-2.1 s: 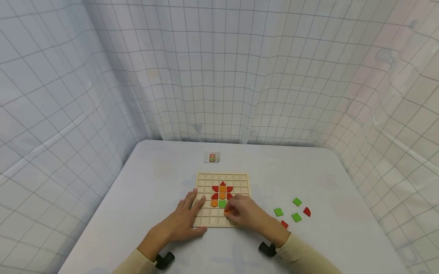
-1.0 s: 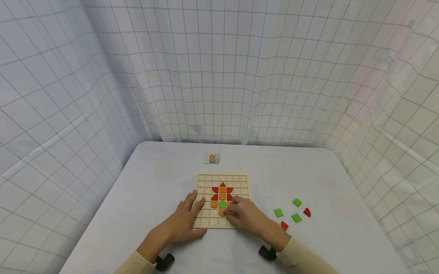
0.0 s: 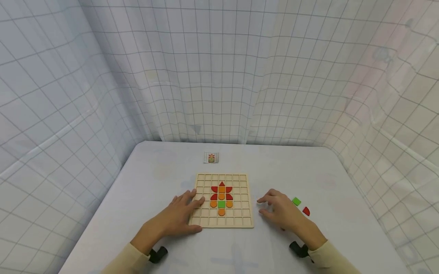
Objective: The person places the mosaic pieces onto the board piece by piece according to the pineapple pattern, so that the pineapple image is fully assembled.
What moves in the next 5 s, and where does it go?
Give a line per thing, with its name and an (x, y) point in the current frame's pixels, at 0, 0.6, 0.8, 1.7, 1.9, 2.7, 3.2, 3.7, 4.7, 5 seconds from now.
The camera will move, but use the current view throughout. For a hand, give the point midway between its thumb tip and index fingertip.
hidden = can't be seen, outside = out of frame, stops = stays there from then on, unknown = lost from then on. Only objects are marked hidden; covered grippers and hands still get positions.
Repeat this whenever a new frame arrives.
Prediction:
green square mosaic piece: (278, 211) (278, 211) (278, 211) (269, 209) (264, 207) (242, 213) (233, 213) stops
right hand: (252, 208) (264, 214) (266, 214) (260, 209) (255, 209) (233, 214) (225, 215) (222, 214) (238, 209) (256, 209)

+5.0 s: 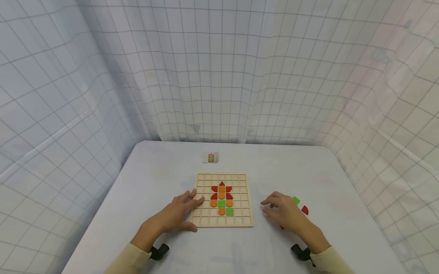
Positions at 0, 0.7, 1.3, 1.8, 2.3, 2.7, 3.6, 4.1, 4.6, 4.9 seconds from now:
green square mosaic piece: (294, 216) (294, 216) (292, 215) (289, 211) (285, 208) (276, 207) (242, 208) (228, 212) (219, 212) (217, 213)
right hand: (256, 208) (284, 218) (284, 217) (282, 212) (276, 209) (268, 208) (234, 209) (221, 213) (211, 214) (209, 215)

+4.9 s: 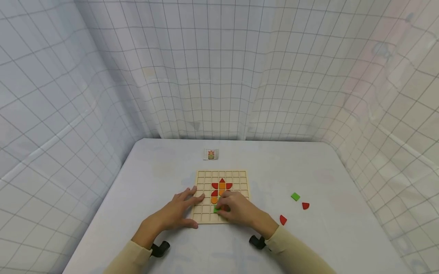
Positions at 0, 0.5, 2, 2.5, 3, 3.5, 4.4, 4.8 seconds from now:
green square mosaic piece: (296, 196) (296, 196) (296, 196) (296, 196) (296, 196) (295, 197) (288, 196) (280, 196)
right hand: (210, 212) (208, 212) (236, 202) (258, 199) (278, 196) (285, 198) (279, 197) (271, 197)

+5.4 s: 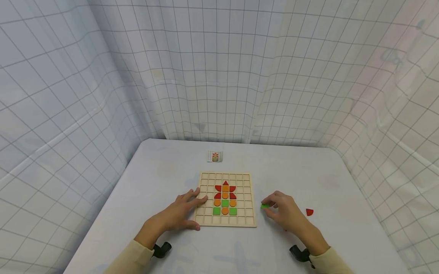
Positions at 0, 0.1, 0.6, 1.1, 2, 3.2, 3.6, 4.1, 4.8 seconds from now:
green square mosaic piece: (265, 207) (261, 209) (243, 216) (228, 221) stops
red quarter-circle mosaic piece: (286, 225) (286, 225) (286, 225) (286, 225) (286, 225) (286, 225) (286, 225) (285, 224) (277, 220)
right hand: (256, 207) (252, 209) (234, 217) (221, 222) (216, 223) (255, 217) (268, 223) (272, 224) (267, 222)

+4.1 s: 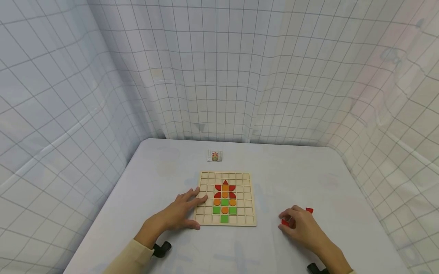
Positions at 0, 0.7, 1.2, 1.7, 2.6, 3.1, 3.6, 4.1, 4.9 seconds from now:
red quarter-circle mosaic piece: (285, 223) (277, 219) (269, 214) (254, 215) (236, 220) (234, 220) stops
right hand: (272, 223) (267, 221) (259, 217) (243, 218) (228, 223) (227, 222) (225, 221) (242, 215) (289, 208)

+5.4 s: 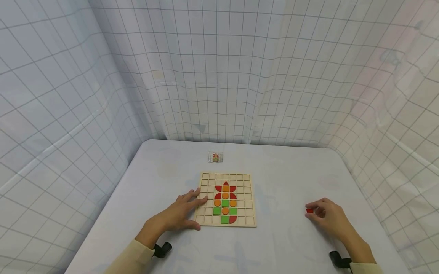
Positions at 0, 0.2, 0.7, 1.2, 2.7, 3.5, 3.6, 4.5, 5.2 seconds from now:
red quarter-circle mosaic piece: (309, 211) (309, 210) (302, 213) (289, 214) (242, 211) (218, 217) stops
right hand: (299, 213) (297, 213) (292, 214) (278, 216) (234, 214) (209, 220) stops

